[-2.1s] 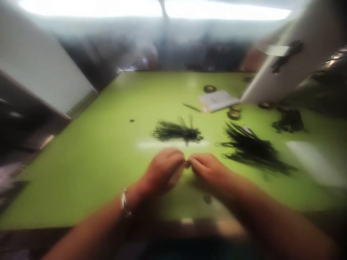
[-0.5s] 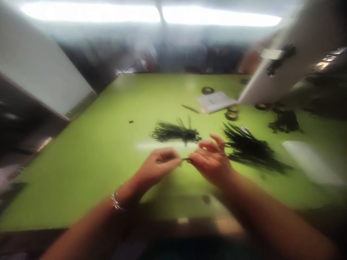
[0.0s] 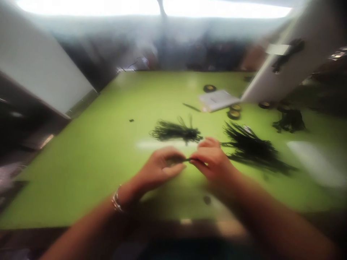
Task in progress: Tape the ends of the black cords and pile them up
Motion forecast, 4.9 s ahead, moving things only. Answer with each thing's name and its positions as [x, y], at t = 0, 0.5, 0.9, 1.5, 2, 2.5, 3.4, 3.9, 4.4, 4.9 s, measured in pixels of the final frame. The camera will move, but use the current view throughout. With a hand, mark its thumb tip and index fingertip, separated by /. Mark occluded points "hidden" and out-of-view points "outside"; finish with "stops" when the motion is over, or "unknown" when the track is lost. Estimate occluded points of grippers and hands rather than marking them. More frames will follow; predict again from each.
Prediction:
black looped cord: [187, 160] [183, 157] [184, 162] [184, 157] [187, 156] [184, 162] [184, 160] [187, 158] [205, 150] [222, 143]
left hand: [185, 165]/[185, 161] [182, 157]/[178, 163] [186, 163]/[184, 161] [181, 159]/[180, 164] [181, 161]/[182, 141] [181, 161]/[187, 143] [184, 161]/[183, 163] [187, 163]/[185, 161] outside/[212, 258] unknown
right hand: [191, 159]/[192, 162] [191, 159]/[186, 157] [189, 162]/[189, 168] [188, 161]/[183, 156] [193, 159]/[191, 159] [186, 161]/[188, 170] [188, 164]/[187, 170] [189, 160]/[190, 169] outside outside/[280, 244]

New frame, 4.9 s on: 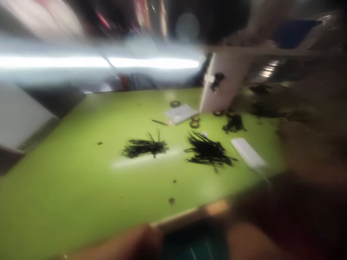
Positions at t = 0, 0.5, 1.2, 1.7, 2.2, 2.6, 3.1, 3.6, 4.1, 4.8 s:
black looped cord: [175, 151] [188, 144] hidden hidden hidden hidden hidden hidden hidden hidden
black looped cord: hidden hidden hidden [158, 141] [164, 136] [145, 159] [151, 153] [147, 152] [143, 161] [142, 161]
right hand: [213, 225]/[205, 216] [189, 146]/[186, 145] [154, 143]/[154, 146] [160, 138]/[160, 142] [167, 143]/[167, 145] [149, 167]/[147, 168] [151, 159]/[151, 163] [151, 154]/[150, 155] [144, 165]/[146, 167] [149, 166]/[151, 171]

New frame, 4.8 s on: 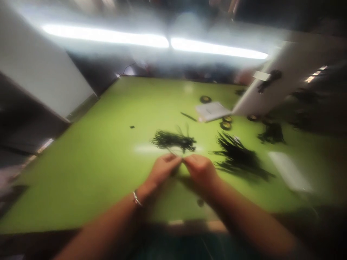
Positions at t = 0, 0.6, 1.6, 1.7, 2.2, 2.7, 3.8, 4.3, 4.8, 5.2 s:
black looped cord: [178, 156] [177, 155] [172, 160] [173, 160] [174, 158] [171, 159] [173, 165] [178, 162] [178, 165] [179, 165]
black tape roll: hidden hidden [183, 170] [182, 170] [179, 173] hidden hidden [176, 173] stops
left hand: [182, 157]/[180, 163] [182, 156]/[181, 161] [187, 158]/[184, 163] [190, 161]/[186, 160] [185, 162]/[182, 169] [186, 157]/[185, 165] [189, 164]/[185, 168] [182, 160]/[183, 169] [185, 165]/[185, 167] [182, 168]/[185, 170]
right hand: [185, 163]/[185, 168] [185, 159]/[182, 159] [186, 161]/[183, 164] [188, 159]/[185, 162] [190, 160]/[183, 157] [188, 156]/[189, 165] [189, 163]/[191, 169] [196, 161]/[191, 161] [189, 163]/[191, 171] [195, 162]/[192, 166]

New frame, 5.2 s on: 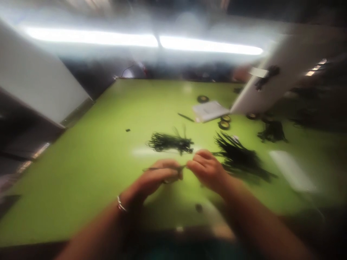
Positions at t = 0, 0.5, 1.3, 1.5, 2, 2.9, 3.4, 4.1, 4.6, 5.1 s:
left hand: [178, 171]/[181, 174] [179, 167]/[179, 171] [177, 166]/[176, 172] [179, 169]/[179, 172] [176, 162]/[176, 171] [177, 164]/[174, 169] [177, 168]/[178, 166] [179, 170]/[179, 171] [175, 163]/[173, 169] [179, 169]/[177, 166]
right hand: [190, 165]/[188, 170] [183, 167]/[183, 169] [182, 167]/[181, 165] [186, 167]/[187, 171] [187, 163]/[181, 160] [184, 164]/[180, 164] [187, 163]/[186, 166] [182, 167]/[182, 174] [187, 163]/[181, 162] [185, 164]/[185, 168]

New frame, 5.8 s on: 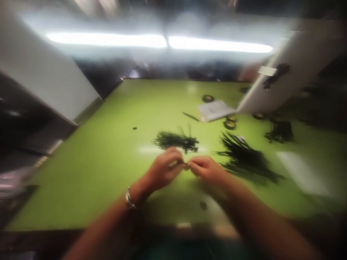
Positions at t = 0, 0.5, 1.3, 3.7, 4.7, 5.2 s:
right hand: [188, 165]/[190, 174] [193, 162]/[192, 165] [191, 163]/[192, 168] outside [196, 144]/[195, 147] [184, 160]/[183, 157]

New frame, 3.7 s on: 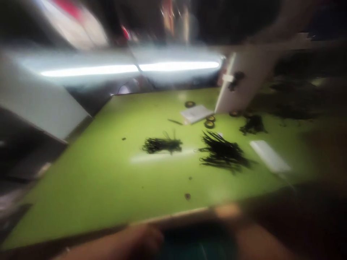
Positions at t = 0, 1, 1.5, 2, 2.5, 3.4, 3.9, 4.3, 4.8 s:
black looped cord: hidden [175, 146] [168, 146] [173, 143] [178, 137] [167, 142] [168, 150] [169, 153] [167, 154]
black tape roll: hidden hidden [159, 160] [162, 163] [161, 164] [163, 169] stops
right hand: [235, 254]/[226, 242] [176, 146]/[176, 149] [165, 161]/[165, 159] [165, 158]/[170, 162] [174, 153]/[169, 149] [169, 149]/[170, 153] [170, 161]/[172, 164] [169, 160]/[171, 165] [167, 155]/[170, 163]

